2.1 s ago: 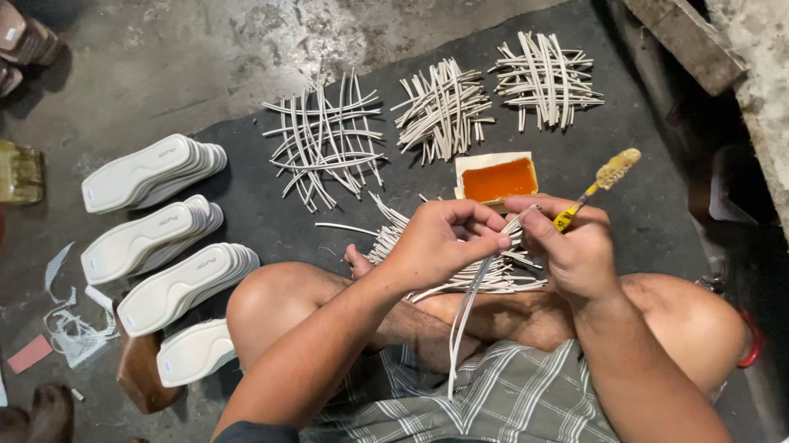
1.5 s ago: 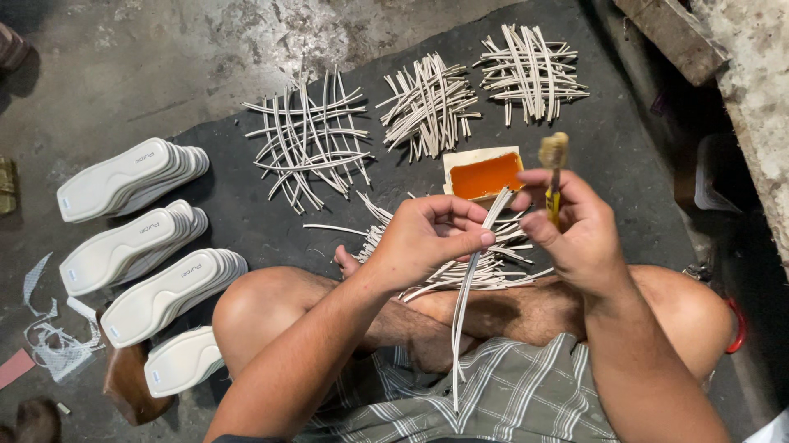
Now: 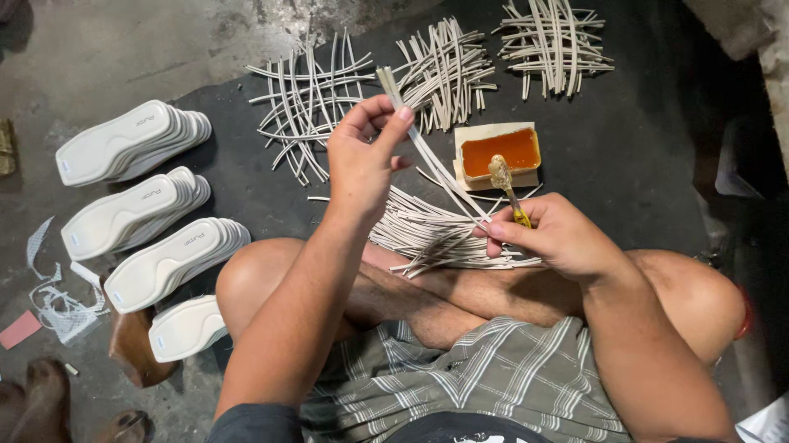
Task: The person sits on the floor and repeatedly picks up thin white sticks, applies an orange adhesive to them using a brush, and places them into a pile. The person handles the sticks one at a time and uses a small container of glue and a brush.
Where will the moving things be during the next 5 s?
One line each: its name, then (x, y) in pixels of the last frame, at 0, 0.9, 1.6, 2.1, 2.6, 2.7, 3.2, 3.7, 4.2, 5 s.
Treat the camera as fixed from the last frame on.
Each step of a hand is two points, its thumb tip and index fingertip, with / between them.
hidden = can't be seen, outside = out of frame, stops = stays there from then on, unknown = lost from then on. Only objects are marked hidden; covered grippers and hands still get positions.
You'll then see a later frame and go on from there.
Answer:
yellow toothbrush glue brush: (517, 209) (521, 197) (585, 179) (575, 182) (570, 171) (567, 170) (590, 161) (589, 165) (590, 160) (477, 210)
pair of thin white sticks: (432, 160) (424, 203) (497, 254) (498, 261) (468, 265) (467, 269) (450, 238) (322, 111) (321, 78) (321, 78)
left hand: (405, 112)/(399, 104) (489, 209)/(491, 201) (514, 207)/(516, 189) (514, 204)/(511, 192) (493, 203)/(494, 188) (490, 204)/(491, 189) (469, 171)/(473, 158) (287, 88)/(283, 89) (289, 107)/(271, 108) (412, 235)/(419, 233)
right hand: (493, 227)/(488, 240) (497, 213)/(503, 221) (540, 193)/(540, 187) (534, 197)/(532, 181) (561, 170)/(568, 158) (555, 171)/(562, 154) (568, 155)/(583, 148) (565, 164)/(581, 150) (567, 157)/(580, 150) (453, 236)/(450, 212)

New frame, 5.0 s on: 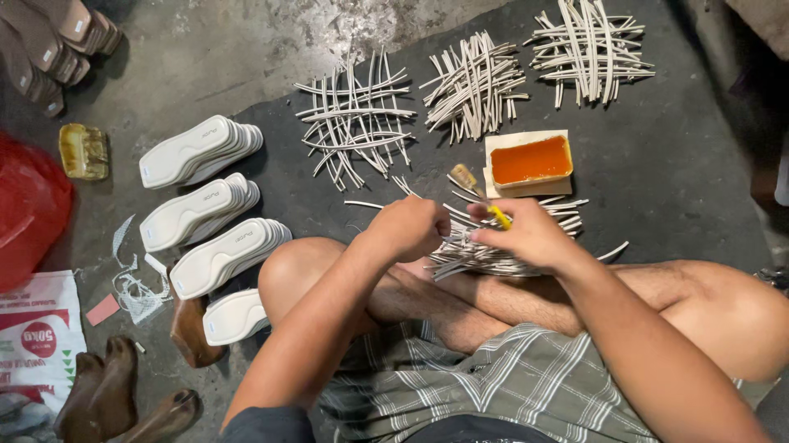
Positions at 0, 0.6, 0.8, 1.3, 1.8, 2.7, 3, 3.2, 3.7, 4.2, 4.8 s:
yellow toothbrush glue brush: (497, 212) (587, 178) (609, 159) (607, 160) (547, 196) (631, 157) (599, 174) (598, 174) (595, 177) (585, 150) (609, 200)
pair of thin white sticks: (456, 225) (543, 199) (561, 190) (568, 193) (508, 227) (553, 189) (535, 221) (529, 229) (519, 230) (498, 230) (472, 226)
left hand: (433, 234)/(441, 233) (470, 214)/(471, 200) (457, 218)/(456, 212) (440, 223)/(440, 213) (494, 194)/(498, 186) (526, 195)/(519, 177) (539, 214)/(537, 196) (541, 217)/(533, 207) (541, 198)/(535, 184) (522, 187)/(522, 168) (495, 177)/(498, 158)
right hand: (472, 236)/(471, 214) (547, 183)/(545, 178) (566, 168)/(567, 158) (577, 164)/(572, 155) (516, 203)/(511, 195) (589, 158)/(596, 150) (556, 182)/(558, 178) (552, 187)/(554, 183) (553, 183)/(552, 183) (585, 156)/(579, 145) (586, 198)/(583, 187)

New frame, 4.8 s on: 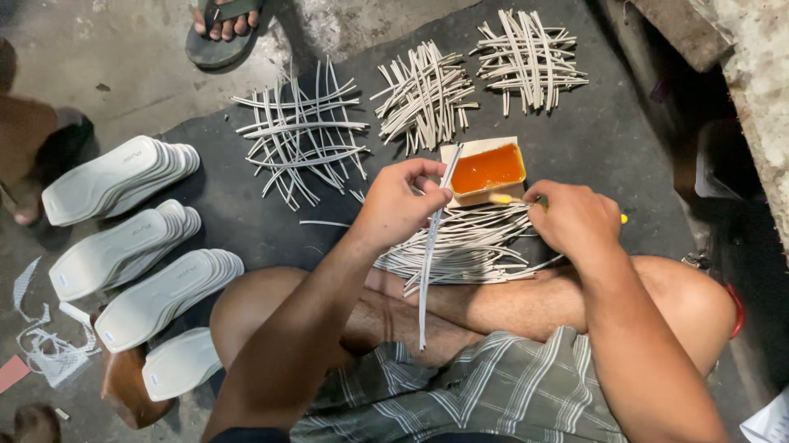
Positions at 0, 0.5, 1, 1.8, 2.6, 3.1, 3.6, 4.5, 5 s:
yellow toothbrush glue brush: (555, 208) (535, 184) (541, 180) (481, 222) (534, 199) (532, 187) (545, 181) (552, 176) (554, 175)
pair of thin white sticks: (430, 246) (425, 280) (436, 275) (405, 177) (430, 258) (444, 307) (432, 300) (292, 141) (300, 135)
left hand: (448, 196)/(449, 175) (458, 206)/(465, 188) (461, 208)/(465, 185) (375, 130)/(358, 118) (487, 224)/(488, 209) (467, 201)/(471, 189) (469, 208)/(473, 198) (347, 142)/(350, 140) (417, 204)/(431, 197)
right hand: (534, 208)/(529, 197) (528, 189)/(525, 175) (521, 179)/(532, 164) (457, 230)/(451, 246) (505, 207)/(503, 205) (526, 191)/(526, 178) (539, 181)/(539, 168) (544, 172)/(548, 162) (531, 176)/(544, 162)

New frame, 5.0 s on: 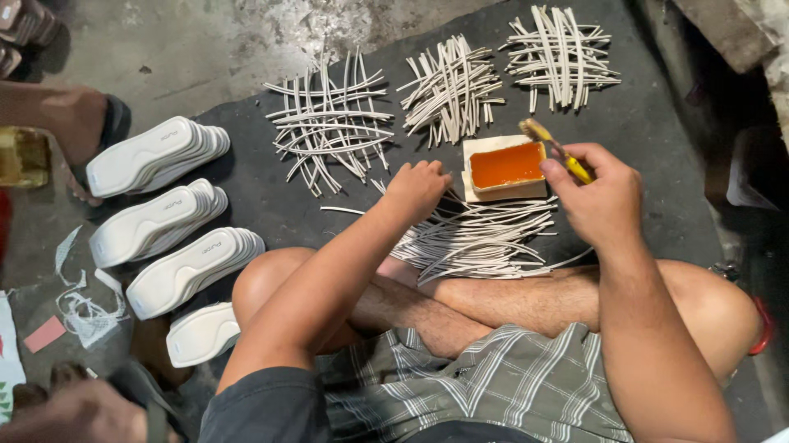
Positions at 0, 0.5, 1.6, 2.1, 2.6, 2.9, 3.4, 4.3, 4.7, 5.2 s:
yellow toothbrush glue brush: (572, 164) (557, 164) (540, 188) (547, 182) (559, 180) (554, 180) (545, 184) (580, 200) (547, 169) (548, 170)
pair of thin white sticks: hidden hidden (485, 214) (479, 223) (475, 277) (446, 261) (460, 265) (436, 250) (439, 250) (443, 240)
left hand: (432, 190)/(446, 184) (437, 186)/(435, 190) (487, 186)/(492, 179) (493, 203)/(499, 169) (496, 215)/(500, 194) (494, 203)/(491, 188) (493, 206)/(488, 191) (468, 181)/(465, 171) (471, 177)/(469, 172) (475, 173)/(473, 165)
right hand: (548, 163)/(562, 151) (539, 166)/(550, 156) (497, 197)/(499, 193) (508, 194)/(510, 188) (521, 194)/(513, 185) (517, 187)/(508, 175) (509, 191)/(501, 187) (557, 201)/(553, 188) (543, 174)/(540, 158) (545, 176)/(548, 159)

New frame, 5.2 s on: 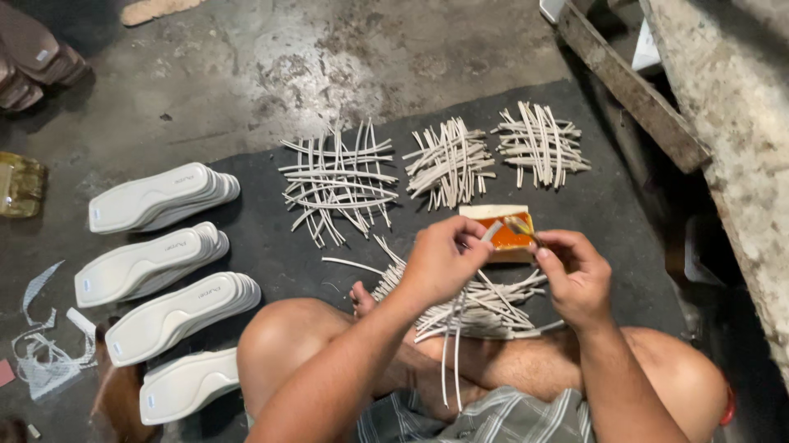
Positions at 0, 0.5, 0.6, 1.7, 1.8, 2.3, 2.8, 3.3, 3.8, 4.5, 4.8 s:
yellow toothbrush glue brush: (544, 247) (541, 240) (541, 239) (574, 248) (566, 247) (508, 275) (536, 247) (523, 254) (563, 247) (580, 246) (575, 242)
pair of thin white sticks: (455, 304) (454, 283) (450, 284) (465, 306) (463, 314) (470, 246) (480, 190) (472, 249) (464, 305) stops
left hand: (487, 245)/(484, 237) (485, 230)/(482, 224) (482, 229)/(479, 224) (501, 241)/(499, 238) (502, 245)/(499, 241) (448, 189)/(441, 185) (483, 228)/(479, 236) (509, 262)/(510, 254) (498, 249)/(500, 240) (494, 242)/(499, 235) (501, 250)/(505, 239)
right hand: (542, 252)/(543, 238) (539, 236)/(539, 229) (540, 234)/(540, 227) (557, 240)/(560, 235) (548, 238)/(549, 233) (483, 275)/(474, 282) (514, 246)/(509, 252) (508, 268)/(508, 265) (547, 236)/(548, 228) (560, 238)/(561, 229) (553, 229)/(553, 223)

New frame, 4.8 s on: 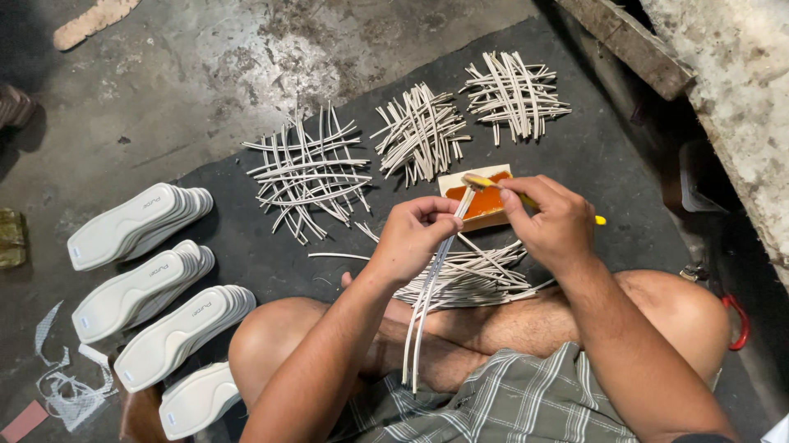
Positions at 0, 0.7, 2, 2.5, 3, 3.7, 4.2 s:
yellow toothbrush glue brush: (531, 201) (529, 194) (495, 213) (498, 240) (484, 243) (534, 217) (497, 214)
pair of thin white sticks: (428, 285) (300, 152) hidden hidden hidden hidden hidden
pair of thin white sticks: hidden hidden (458, 230) (468, 283) (456, 289) (433, 287) (429, 312)
left hand: (458, 222)/(462, 208) (333, 146)/(341, 147) (420, 238)/(416, 231) (437, 221)/(435, 208) (435, 219)/(434, 209) (425, 217)/(423, 213) (438, 224)/(440, 224)
right hand: (506, 190)/(506, 184) (516, 187)/(520, 182) (474, 221)/(479, 212) (467, 252)/(464, 247) (456, 261)/(457, 257) (504, 213)/(504, 205) (480, 214)/(479, 203)

